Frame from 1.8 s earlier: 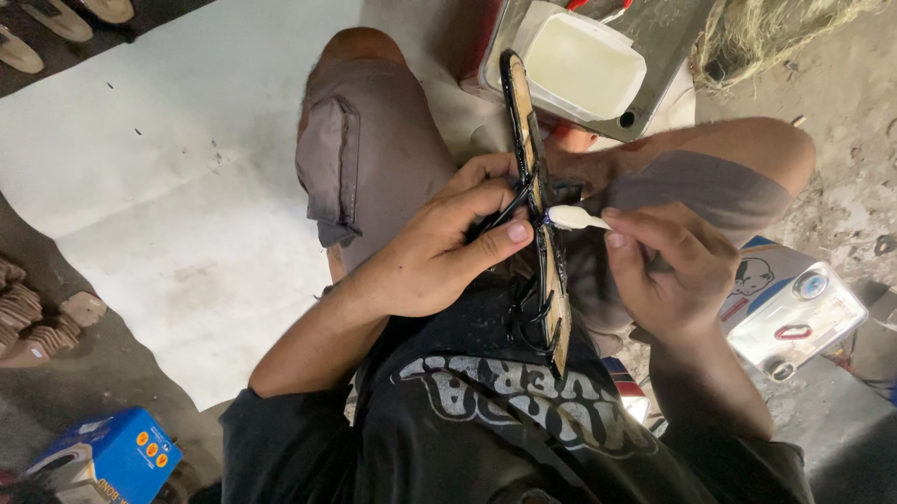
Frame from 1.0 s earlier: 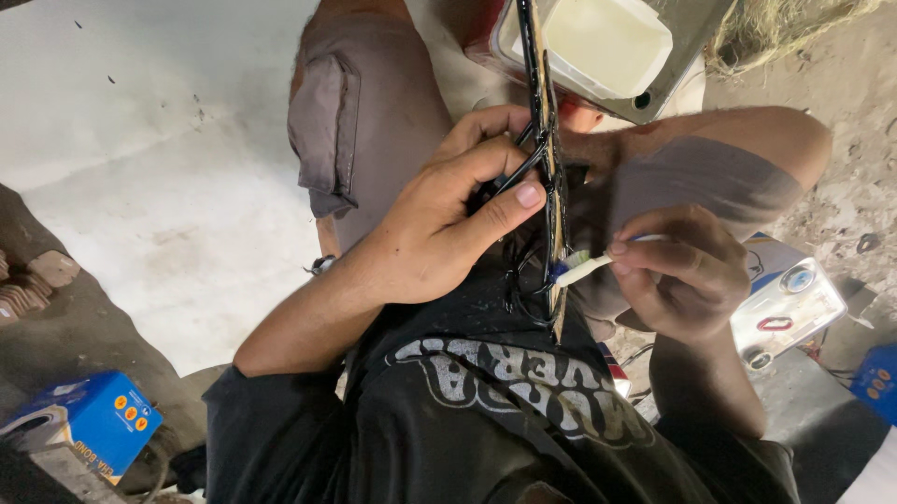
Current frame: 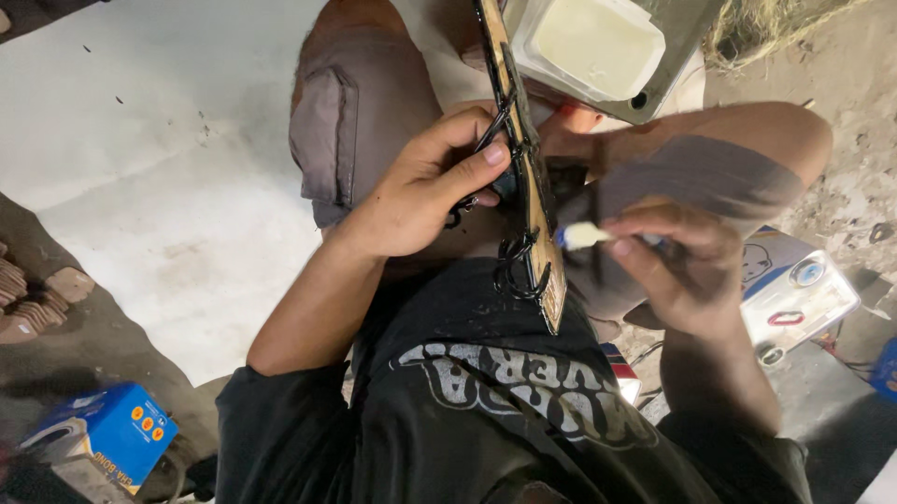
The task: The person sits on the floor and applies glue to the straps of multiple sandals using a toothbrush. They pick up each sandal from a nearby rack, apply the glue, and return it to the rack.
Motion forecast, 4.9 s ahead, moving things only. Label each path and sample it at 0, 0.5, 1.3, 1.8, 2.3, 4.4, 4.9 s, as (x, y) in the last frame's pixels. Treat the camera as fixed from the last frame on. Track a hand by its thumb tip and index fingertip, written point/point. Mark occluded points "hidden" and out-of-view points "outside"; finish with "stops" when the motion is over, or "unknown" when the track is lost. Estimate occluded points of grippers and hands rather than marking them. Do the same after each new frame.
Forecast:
white and blue toothbrush: (628, 235) (605, 247) (706, 109) (599, 231) (602, 250) (550, 54) (610, 105)
black strappy sandal with tan underside: (524, 161) (529, 156) (510, 152) (531, 161) (545, 154) hidden hidden
left hand: (500, 151)/(508, 162) (497, 144)/(512, 149) (469, 122)/(487, 133) (496, 138)/(509, 153) (495, 134)/(509, 146) unknown
right hand: (616, 249)/(614, 229) (596, 242)/(600, 237) (675, 103)/(669, 94) (592, 244)/(593, 227) (594, 251)/(600, 244) (504, 63)/(526, 60) (564, 87)/(575, 108)

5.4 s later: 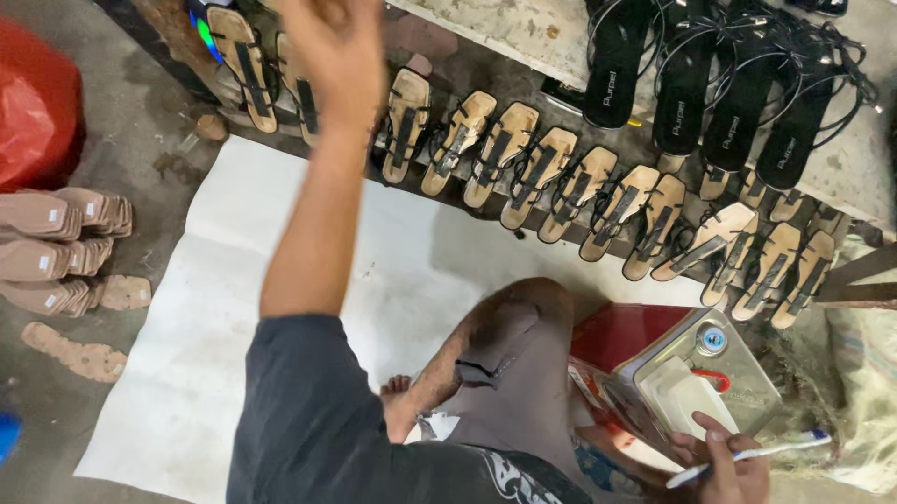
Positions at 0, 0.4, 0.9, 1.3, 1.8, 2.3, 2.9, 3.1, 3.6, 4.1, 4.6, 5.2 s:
white and blue toothbrush: (748, 455) (725, 447) (765, 485) outside (845, 466) (760, 487) (808, 453) (830, 473) outside outside outside outside
black strappy sandal with tan underside: (617, 59) (617, 59) (711, 170) (778, 249) (854, 338) (785, 418) (776, 437) (818, 430) (840, 436) (838, 433) (856, 439) (888, 493)
left hand: outside (729, 444)/outside (801, 406)/(803, 427) (603, 44)/(588, 41) (716, 390)/(717, 370) (754, 402)/(748, 348) (726, 437)/(711, 376) (749, 453)/(754, 385) (753, 479)/(786, 483) (755, 478)/(792, 489) (765, 488)/(804, 496) outside/(839, 481)
right hand: (717, 432)/(729, 436) (687, 435)/(701, 437) (729, 479)/(743, 468) (757, 487)/(769, 493) (806, 465)/(812, 454) (703, 498)/(745, 491) (795, 440)/(796, 427) (824, 470)/(826, 461) outside/(811, 499) outside outside outside

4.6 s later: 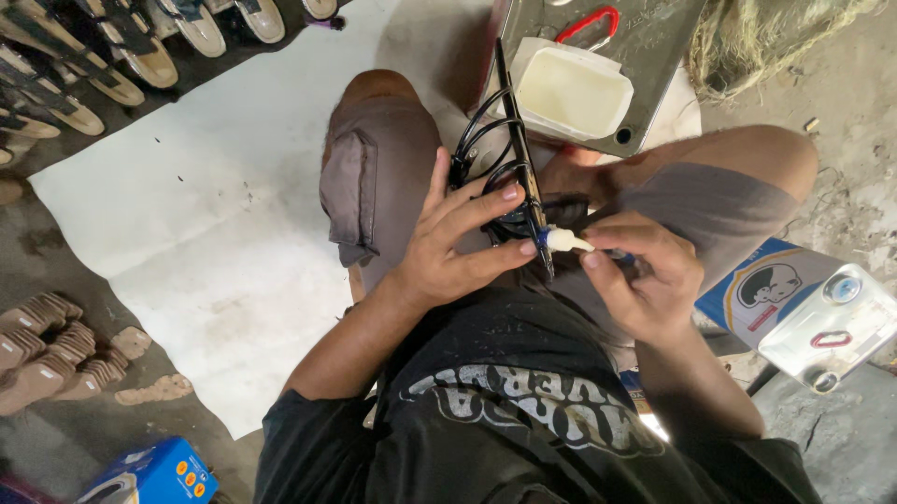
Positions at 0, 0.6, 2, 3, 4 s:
white and blue toothbrush: (600, 251) (604, 250) (607, 240) (617, 177) (597, 218)
black strappy sandal with tan underside: (523, 158) (540, 219) (545, 256) (495, 236) (537, 246)
left hand: (524, 253)/(533, 249) (536, 277)/(528, 223) (532, 295)/(520, 183) (431, 160)/(488, 147) (520, 240)/(508, 146)
right hand: (589, 250)/(597, 237) (593, 252)/(599, 242) (600, 242)/(607, 231) (611, 179)/(614, 166) (591, 219)/(593, 206)

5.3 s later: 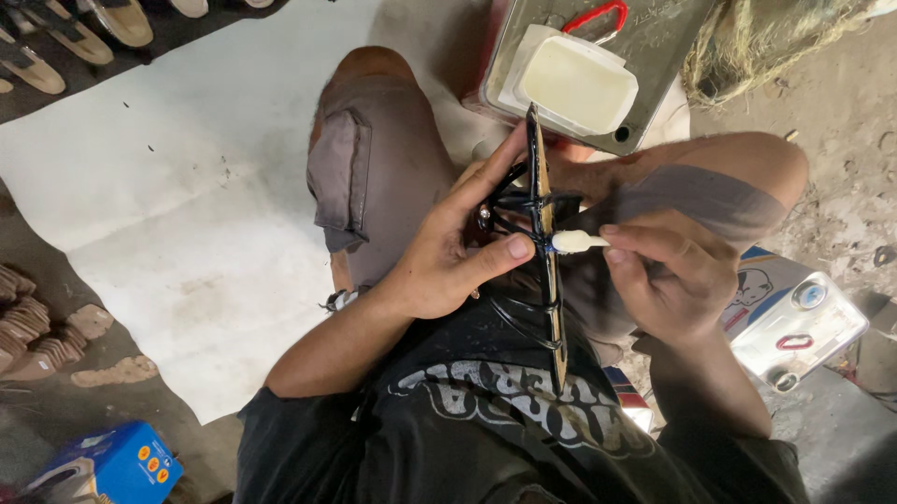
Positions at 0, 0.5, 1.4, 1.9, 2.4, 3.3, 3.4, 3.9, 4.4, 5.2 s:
white and blue toothbrush: (614, 242) (592, 278) (605, 219) (662, 124) (648, 184) (600, 219) (597, 230) (608, 229) (596, 240) (633, 148)
black strappy sandal with tan underside: (545, 248) (519, 238) (524, 111) (509, 120) (532, 159) (545, 165) (543, 161) (549, 166) (540, 160) (499, 136)
left hand: (531, 246)/(516, 134) (464, 199)/(501, 125) (453, 195)/(522, 134) (457, 132)/(501, 101) (491, 178)/(522, 131) (507, 195)/(541, 137) (511, 187)/(535, 134) (514, 196)/(537, 139) (501, 195)/(528, 135) (443, 134)/(508, 126)
right hand: (612, 238)/(617, 229) (583, 283)/(581, 270) (552, 236)/(554, 200) (638, 114)/(633, 102) (642, 188)/(641, 178) (591, 221)/(599, 218) (589, 228)/(598, 228) (604, 225)/(612, 219) (587, 241)/(597, 238) (633, 156)/(631, 146)

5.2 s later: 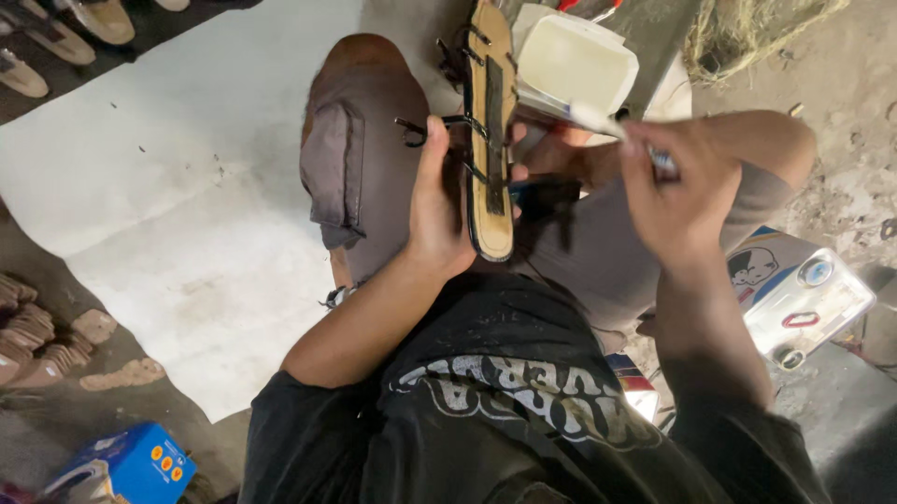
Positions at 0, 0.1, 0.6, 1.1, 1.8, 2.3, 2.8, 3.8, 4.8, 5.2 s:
white and blue toothbrush: (628, 137) (656, 110) (630, 169) (578, 226) (591, 225) (570, 239) (621, 252) (667, 112) (591, 242) (590, 227)
black strappy sandal with tan underside: (489, 129) (489, 136) (492, 123) (502, 137) (511, 140) (499, 138) (508, 124) (492, 125) (519, 135) (528, 161)
left hand: (432, 128)/(498, 118) (444, 130)/(495, 116) (452, 170)/(473, 97) (480, 180)/(481, 95) (489, 182)/(482, 99) (471, 163)/(476, 84) (484, 201)/(486, 140) (503, 166)/(462, 122) (514, 189)/(516, 189) (518, 204)/(516, 179)
right hand: (628, 145)/(625, 135) (636, 102)/(632, 92) (633, 174)/(630, 159) (569, 223)/(578, 217) (587, 224)/(594, 217) (561, 241)/(571, 233) (566, 198)/(607, 194) (643, 104)/(636, 94) (581, 244)/(584, 235) (585, 231)/(587, 221)

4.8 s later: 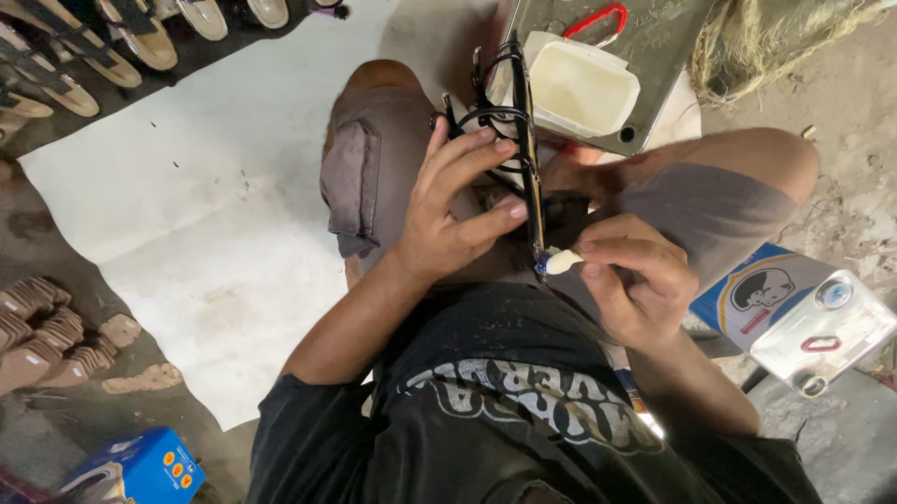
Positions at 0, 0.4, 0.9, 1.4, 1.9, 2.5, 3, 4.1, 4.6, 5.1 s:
white and blue toothbrush: (596, 256) (595, 241) (627, 177) (627, 176) (602, 193) (606, 195) (599, 219) (595, 227) (599, 230) (598, 248)
black strappy sandal with tan underside: (526, 154) (534, 178) (544, 205) (538, 236) (527, 226) (520, 219) (518, 195) (528, 204) (530, 209) (521, 190)
left hand: (521, 205)/(522, 204) (525, 220)/(522, 194) (528, 237)/(540, 164) (525, 232)/(547, 146) (520, 217)/(528, 129) (511, 213)/(519, 129) (508, 212)/(513, 129) (513, 232)/(508, 224) (517, 234)/(514, 226) (511, 225)/(511, 215)
right hand: (586, 258)/(589, 249) (589, 246)/(591, 235) (619, 185)/(627, 171) (613, 179)/(623, 167) (594, 196)/(603, 190) (597, 196)/(606, 190) (604, 220)/(609, 215) (595, 231)/(597, 217) (602, 228)/(602, 224) (591, 248)/(596, 241)

